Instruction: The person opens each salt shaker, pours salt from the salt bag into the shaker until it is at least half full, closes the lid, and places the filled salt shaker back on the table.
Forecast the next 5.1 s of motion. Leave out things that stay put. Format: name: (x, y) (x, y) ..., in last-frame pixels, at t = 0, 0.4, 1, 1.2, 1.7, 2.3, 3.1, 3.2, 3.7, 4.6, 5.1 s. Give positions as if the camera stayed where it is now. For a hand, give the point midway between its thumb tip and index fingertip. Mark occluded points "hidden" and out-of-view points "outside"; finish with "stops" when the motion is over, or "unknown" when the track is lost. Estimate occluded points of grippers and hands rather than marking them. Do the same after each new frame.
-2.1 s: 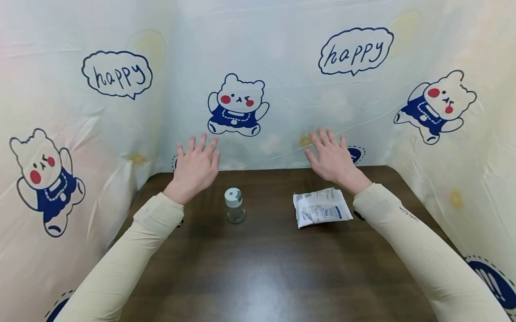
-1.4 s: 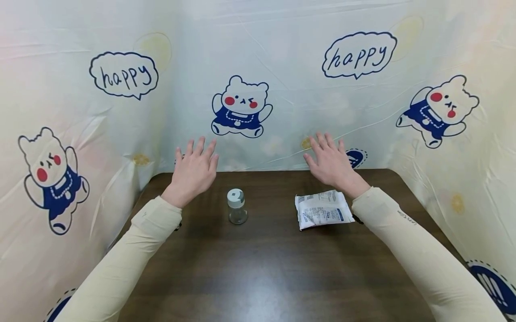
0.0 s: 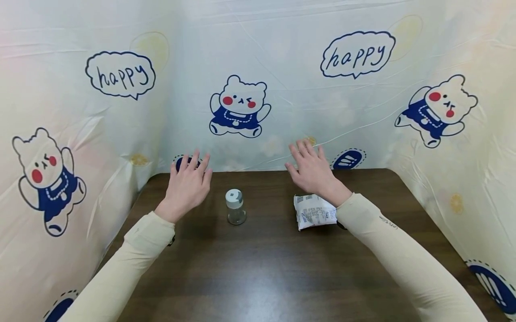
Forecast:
right hand: (280, 154) (275, 156) (264, 164) (260, 167) (252, 174) (237, 186) (227, 192) (226, 192) (226, 193) (226, 194) (224, 198)

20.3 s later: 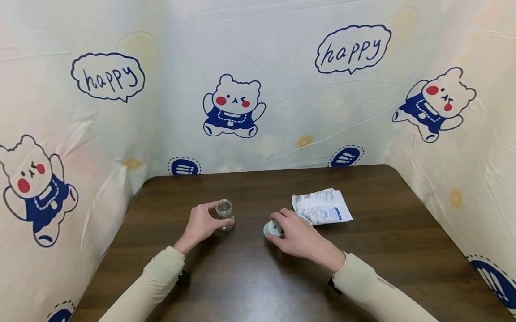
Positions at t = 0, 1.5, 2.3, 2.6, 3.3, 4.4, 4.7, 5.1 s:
pale blue shaker lid: (273, 230) (297, 244) (306, 253) (309, 256) (312, 260) stops
left hand: (222, 214) (219, 215) (220, 215) (219, 215) (219, 215) (209, 211) (204, 216) (210, 231)
right hand: (262, 229) (286, 244) (296, 251) (298, 254) (301, 260) stops

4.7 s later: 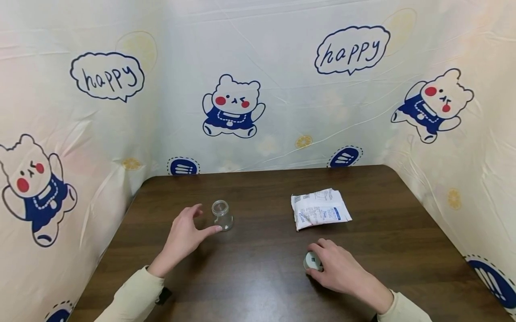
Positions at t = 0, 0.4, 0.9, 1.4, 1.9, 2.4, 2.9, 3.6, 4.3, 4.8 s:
left hand: (203, 216) (209, 231) (228, 237) (242, 236) (246, 236) (253, 234) stops
right hand: (302, 262) (300, 262) (298, 253) (308, 236) (323, 217) (336, 206) (337, 202) (327, 209) stops

